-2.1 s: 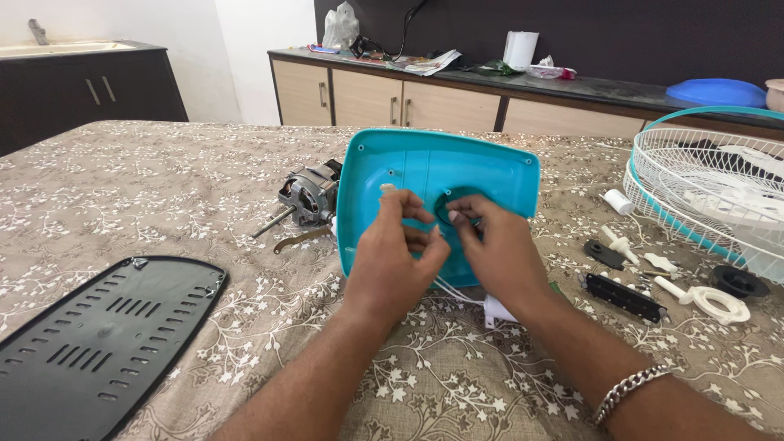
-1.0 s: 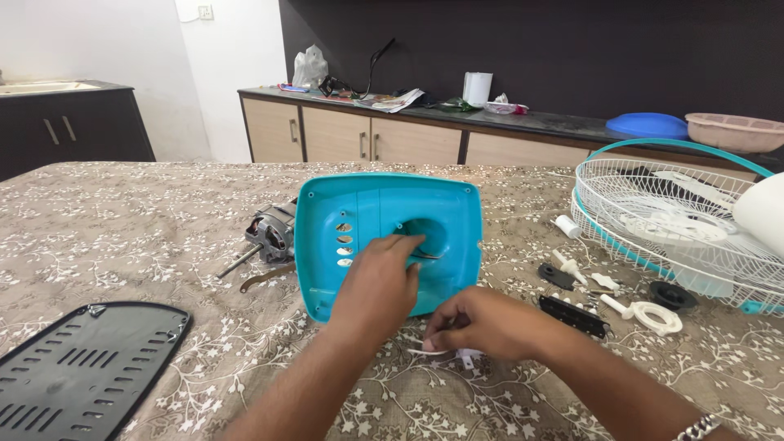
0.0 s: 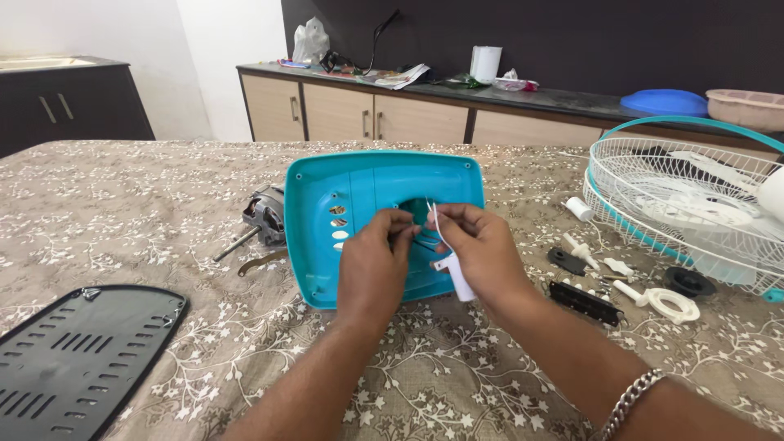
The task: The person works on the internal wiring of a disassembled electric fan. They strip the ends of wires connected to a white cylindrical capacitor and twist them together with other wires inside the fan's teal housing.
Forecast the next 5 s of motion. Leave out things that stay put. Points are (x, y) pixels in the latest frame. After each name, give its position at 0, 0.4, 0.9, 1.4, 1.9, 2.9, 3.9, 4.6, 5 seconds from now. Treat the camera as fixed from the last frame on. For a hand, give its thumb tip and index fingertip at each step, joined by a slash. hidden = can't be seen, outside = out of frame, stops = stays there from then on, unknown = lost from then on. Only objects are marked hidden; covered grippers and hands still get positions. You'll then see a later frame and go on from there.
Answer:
white cylindrical capacitor with leads: (461, 278) (452, 289) (451, 294) (441, 282) (432, 309) (426, 304) (432, 300) stops
left hand: (411, 225)/(407, 215) (408, 227)/(408, 220) (403, 231)/(402, 211) (406, 237)/(407, 224) (405, 237)/(407, 228) (389, 238)/(389, 220) (391, 224)/(397, 226) (397, 230)/(396, 234) (396, 231)/(393, 218)
right hand: (437, 218)/(428, 215) (425, 228)/(417, 230) (424, 233)/(414, 235) (422, 236)/(418, 240) (421, 234)/(408, 250) (413, 228)/(409, 238) (418, 224)/(411, 234) (413, 227)/(406, 234) (422, 226)/(413, 228)

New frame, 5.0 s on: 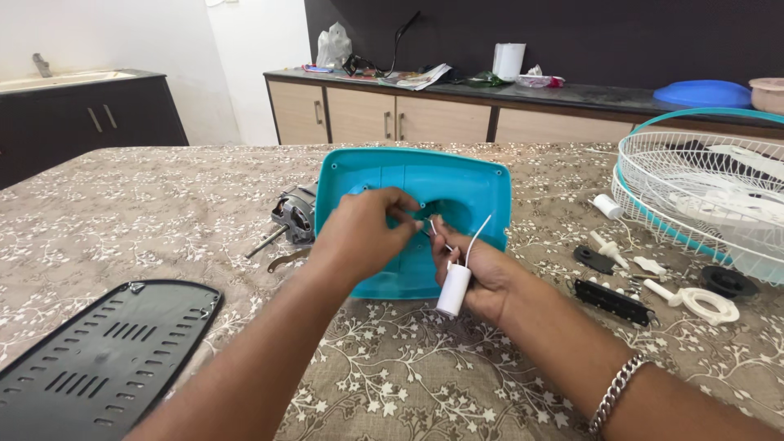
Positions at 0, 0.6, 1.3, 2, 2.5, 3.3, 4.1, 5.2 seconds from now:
left hand: (419, 224)/(415, 211) (425, 226)/(424, 224) (421, 227)/(421, 225) (425, 219)/(423, 217) (419, 220)/(423, 230) (424, 227)/(424, 223) (422, 226)/(422, 222) (453, 249)/(438, 234)

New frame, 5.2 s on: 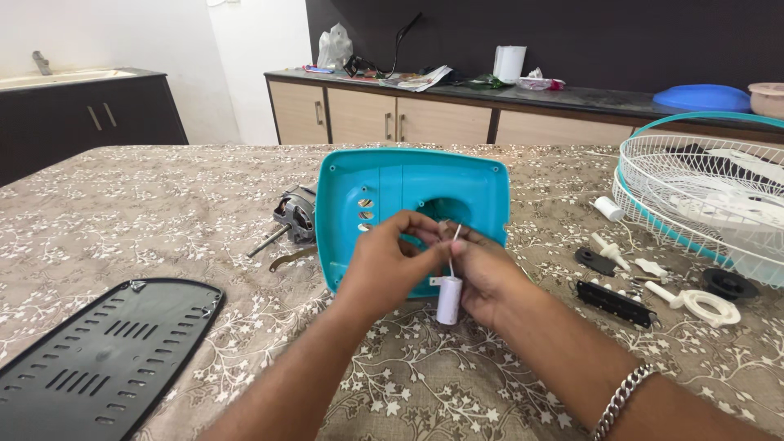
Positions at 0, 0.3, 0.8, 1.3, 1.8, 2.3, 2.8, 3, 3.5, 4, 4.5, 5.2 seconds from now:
white cylindrical capacitor with leads: (448, 300) (444, 296) (437, 289) (432, 293) (426, 295) (420, 292) (418, 293) (419, 295) (419, 294) (417, 291) hidden hidden
green-handled screwdriver: hidden hidden (546, 307) (558, 228) (458, 258) (453, 251) (456, 260) (455, 261) (508, 253) hidden hidden hidden
left hand: (451, 247)/(436, 232) (451, 252)/(448, 245) (444, 232)/(441, 229) (434, 234)/(431, 216) (427, 230)/(427, 214) (426, 232)/(426, 216) (425, 234)/(429, 219) (426, 235)/(428, 221) (429, 232)/(428, 217) (424, 228)/(422, 214) (418, 243)/(450, 225) (453, 248)/(443, 242)
right hand: (446, 233)/(436, 230) (458, 219)/(442, 233) (520, 290)/(548, 282) (556, 207)/(536, 224) (449, 232)/(433, 229) (453, 236)/(434, 237) (453, 240)/(430, 244) (452, 240)/(430, 243) (510, 206)/(496, 204) (515, 260)/(507, 250) (499, 223)/(505, 216) (489, 246)/(496, 239)

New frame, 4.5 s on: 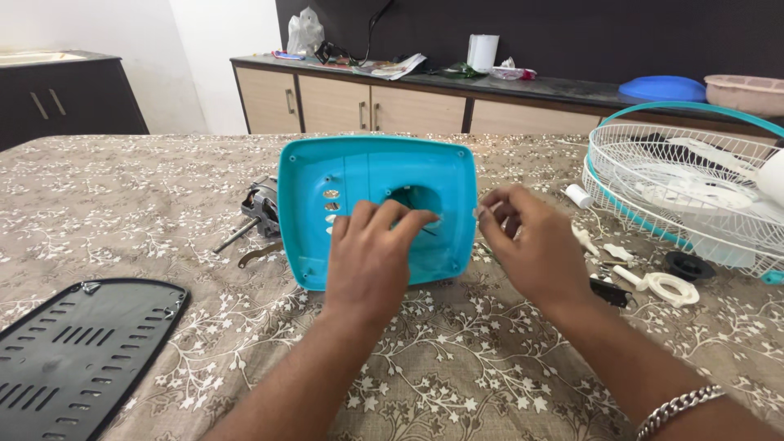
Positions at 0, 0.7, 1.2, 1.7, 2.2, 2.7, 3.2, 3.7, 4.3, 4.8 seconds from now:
left hand: (396, 236)/(429, 216) (433, 240)/(422, 235) (420, 227)/(414, 223) (403, 226)/(394, 221) (408, 236)/(402, 230) (407, 245)/(403, 233) (403, 242)/(401, 235) (430, 213)/(428, 190) (451, 231)/(437, 206) (438, 215)/(428, 203)
right hand: (479, 214)/(485, 207) (469, 237)/(476, 230) (462, 246)/(468, 238) (421, 243)/(416, 225) (422, 232)/(409, 225) (419, 232)/(408, 226) (420, 233)/(411, 225) (456, 215)/(461, 212) (483, 203)/(493, 205) (480, 215)/(461, 222)

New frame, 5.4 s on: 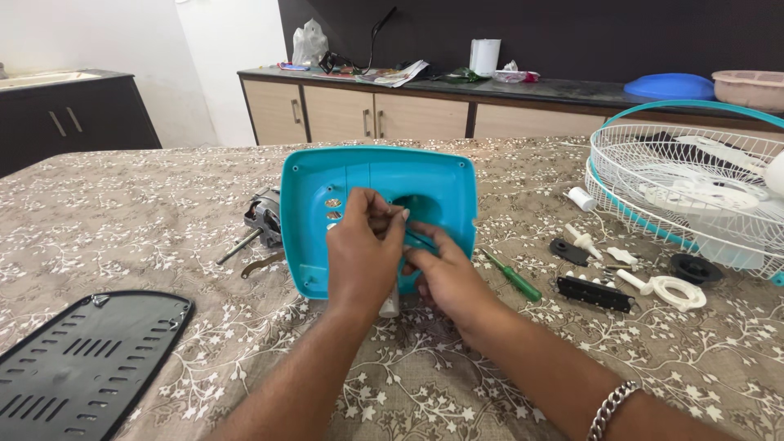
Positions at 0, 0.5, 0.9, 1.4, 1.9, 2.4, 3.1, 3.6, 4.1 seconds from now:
left hand: (402, 215)/(384, 213) (396, 234)/(363, 221) (399, 242)/(372, 224) (394, 242)/(377, 217) (399, 240)/(372, 217) (393, 240)/(370, 216) (390, 239)/(384, 235) (386, 234)/(374, 243) (380, 246)/(380, 227)
right hand: (408, 250)/(406, 225) (409, 222)/(399, 225) (413, 232)/(404, 224) (407, 236)/(400, 226) (409, 234)/(401, 226) (413, 223)/(409, 216) (396, 229)/(391, 217) (398, 243)/(399, 229) (398, 239)/(396, 231)

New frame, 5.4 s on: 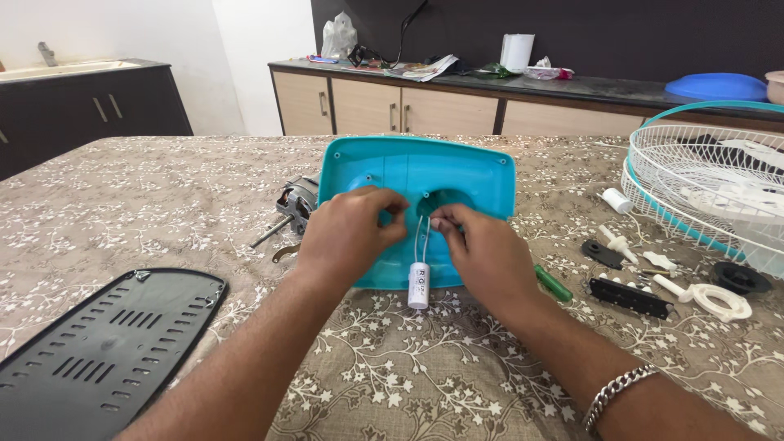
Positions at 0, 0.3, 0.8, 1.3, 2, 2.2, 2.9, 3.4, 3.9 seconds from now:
left hand: (404, 220)/(404, 206) (423, 231)/(421, 216) (425, 221)/(419, 234) (418, 230)/(418, 214) (415, 229)/(416, 223) (414, 225)/(416, 221) (424, 231)/(422, 218) (425, 221)/(415, 233) (426, 229)/(419, 221)

